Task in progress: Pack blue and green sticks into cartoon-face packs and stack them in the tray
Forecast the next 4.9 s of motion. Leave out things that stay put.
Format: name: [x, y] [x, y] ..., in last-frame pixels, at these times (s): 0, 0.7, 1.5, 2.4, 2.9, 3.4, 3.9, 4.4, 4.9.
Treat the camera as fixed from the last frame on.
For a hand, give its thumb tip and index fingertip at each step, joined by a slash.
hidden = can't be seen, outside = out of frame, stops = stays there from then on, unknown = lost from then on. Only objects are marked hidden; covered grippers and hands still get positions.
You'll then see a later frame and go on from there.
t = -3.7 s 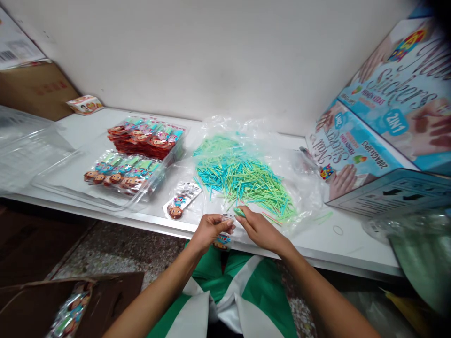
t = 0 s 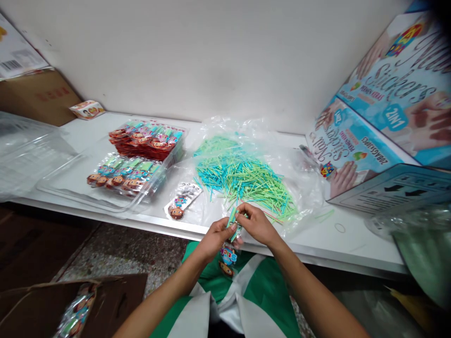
cartoon-face pack: [229, 251] [231, 251] [231, 251] [221, 223] [146, 180] [119, 175] [101, 171] [102, 170] hidden
cartoon-face pack: [183, 201] [183, 201] [183, 201] [183, 201] [183, 201] [183, 201] [183, 201] [186, 198] [197, 206]
bunch of blue and green sticks: [233, 221] [234, 222] [235, 225] [222, 219] [148, 174] hidden hidden hidden hidden
left hand: [238, 225]/[241, 227] [240, 226]/[241, 227] [238, 227]/[242, 226] [228, 226]/[226, 209] [155, 181]/[149, 175] unknown
right hand: [238, 215]/[236, 216] [241, 216]/[239, 215] [238, 216]/[235, 216] [236, 215]/[238, 196] [238, 210]/[240, 195] [241, 212]/[239, 204] [236, 214]/[233, 210] [243, 218]/[239, 215] [272, 218]/[270, 214]

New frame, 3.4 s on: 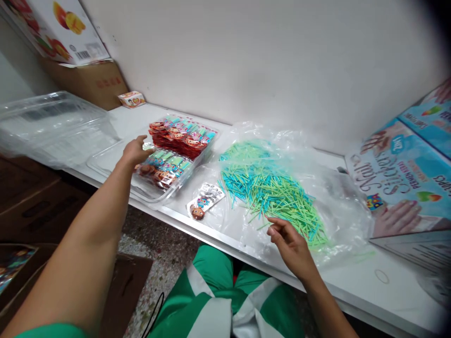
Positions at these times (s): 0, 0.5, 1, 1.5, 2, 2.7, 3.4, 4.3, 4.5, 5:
cartoon-face pack: [158, 167] [140, 159] [141, 159] hidden hidden hidden hidden hidden hidden hidden
cartoon-face pack: [205, 201] [205, 201] [208, 199] [223, 211] [216, 201] [250, 232] [251, 236] [250, 235] [249, 234] [250, 229]
bunch of green sticks: hidden hidden hidden hidden hidden hidden [314, 215] [294, 216] [290, 219] [280, 226]
right hand: [272, 231]/[269, 221] [266, 231]/[261, 225] [273, 238]/[267, 233] [300, 243]/[297, 237] [304, 239]/[301, 238] [302, 218]/[301, 214] [315, 210]/[317, 209] [295, 217]/[290, 212] [291, 221]/[286, 217] [280, 227]/[281, 229]

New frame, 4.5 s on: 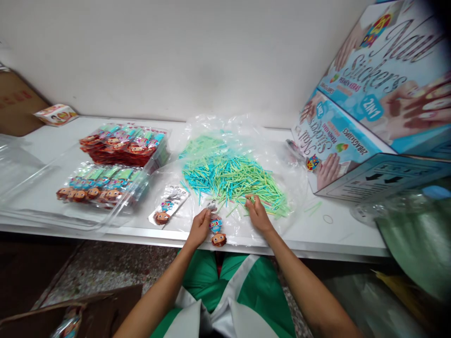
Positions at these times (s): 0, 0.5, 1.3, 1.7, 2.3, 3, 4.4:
bunch of green sticks: [249, 199] [240, 208] [235, 205] [233, 209] [232, 212] [230, 217] [228, 225]
left hand: [211, 212]/[217, 212] [213, 207]/[216, 204] [229, 218]/[232, 217] [227, 219]/[229, 221] [227, 222]/[228, 225] [225, 226]/[227, 227] [225, 230]/[223, 233]
right hand: [249, 200]/[246, 198] [240, 209]/[242, 211] [232, 209]/[235, 214] [232, 214]/[231, 216] [233, 219]/[229, 219] [233, 225]/[226, 218] [247, 228]/[226, 214]

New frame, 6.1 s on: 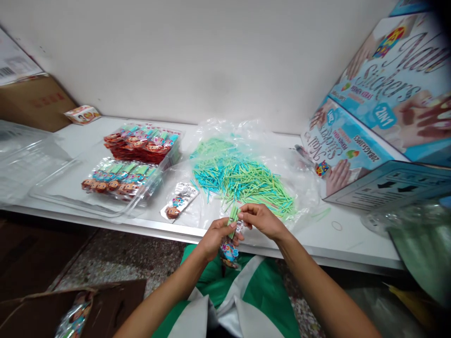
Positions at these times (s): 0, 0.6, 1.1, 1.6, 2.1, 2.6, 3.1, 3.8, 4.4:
cartoon-face pack: [230, 246] [231, 245] [231, 246] [230, 248] [231, 249] [232, 251] [229, 241] [220, 225] [223, 225]
bunch of green sticks: [233, 217] [234, 218] [234, 223] [235, 224] [235, 225] [237, 226] [233, 221] [223, 218] [225, 219]
left hand: [238, 224]/[240, 228] [238, 224]/[241, 228] [236, 224]/[239, 230] [238, 228]/[241, 233] [238, 226]/[242, 234] [239, 227]/[244, 234] [236, 223]/[241, 222] [230, 227]/[231, 210] [231, 228]/[232, 215]
right hand: [240, 215]/[239, 217] [241, 213]/[238, 216] [241, 213]/[236, 212] [239, 215]/[238, 218] [240, 215]/[237, 213] [243, 217]/[239, 211] [239, 216]/[237, 206] [236, 219]/[224, 204] [238, 216]/[224, 207]

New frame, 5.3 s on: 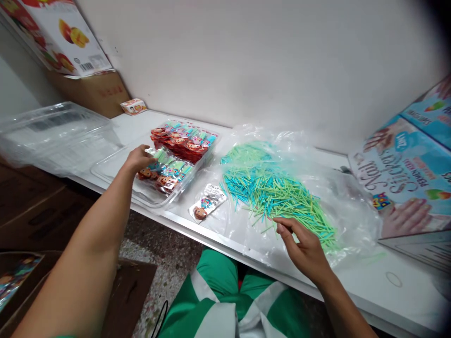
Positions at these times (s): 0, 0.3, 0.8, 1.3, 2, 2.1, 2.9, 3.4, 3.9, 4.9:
cartoon-face pack: [151, 155] [149, 167] [151, 167] hidden hidden hidden hidden hidden hidden hidden
cartoon-face pack: [207, 203] [207, 203] [207, 203] [211, 201] [254, 251] [253, 252] [249, 240] [250, 240] [251, 240] [262, 232]
bunch of green sticks: hidden hidden hidden hidden hidden hidden hidden [312, 219] [297, 228] [277, 232]
left hand: [159, 162]/[151, 149] [164, 169]/[162, 163] [204, 174]/[205, 172] [211, 196]/[207, 195] [259, 233]/[265, 233] [264, 234]/[267, 235] [256, 231]/[257, 231] [256, 230]/[256, 230] [256, 230]/[257, 229] [271, 241]/[263, 241]
right hand: [281, 231]/[274, 222] [275, 229]/[268, 221] [271, 231]/[264, 225] [282, 242]/[274, 235] [263, 241]/[263, 242] [264, 243]/[263, 245] [301, 226]/[300, 223] [310, 217]/[306, 219] [297, 231]/[293, 226] [281, 244]/[271, 226]

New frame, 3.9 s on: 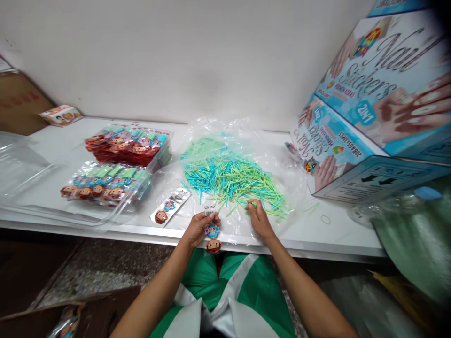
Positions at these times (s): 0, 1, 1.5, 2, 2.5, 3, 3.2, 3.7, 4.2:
cartoon-face pack: [212, 226] [219, 216] [222, 222] [227, 237] [218, 254] [221, 252] [221, 252] [223, 255] [223, 257]
bunch of green sticks: [251, 204] [229, 212] [228, 219] [230, 226] [228, 220] [226, 217] [225, 218] [227, 221] [227, 222]
left hand: [214, 216]/[218, 215] [226, 221]/[221, 223] [225, 227]/[224, 226] [235, 233]/[238, 236] [232, 228]/[231, 232] [230, 225]/[231, 227] [230, 225]/[231, 229] stops
right hand: [251, 205]/[248, 203] [232, 221]/[225, 208] [234, 229]/[225, 209] [226, 222]/[217, 206] [230, 205]/[225, 208] [233, 217]/[231, 217] [231, 216]/[229, 215] [234, 218]/[230, 217] [231, 215]/[232, 218]

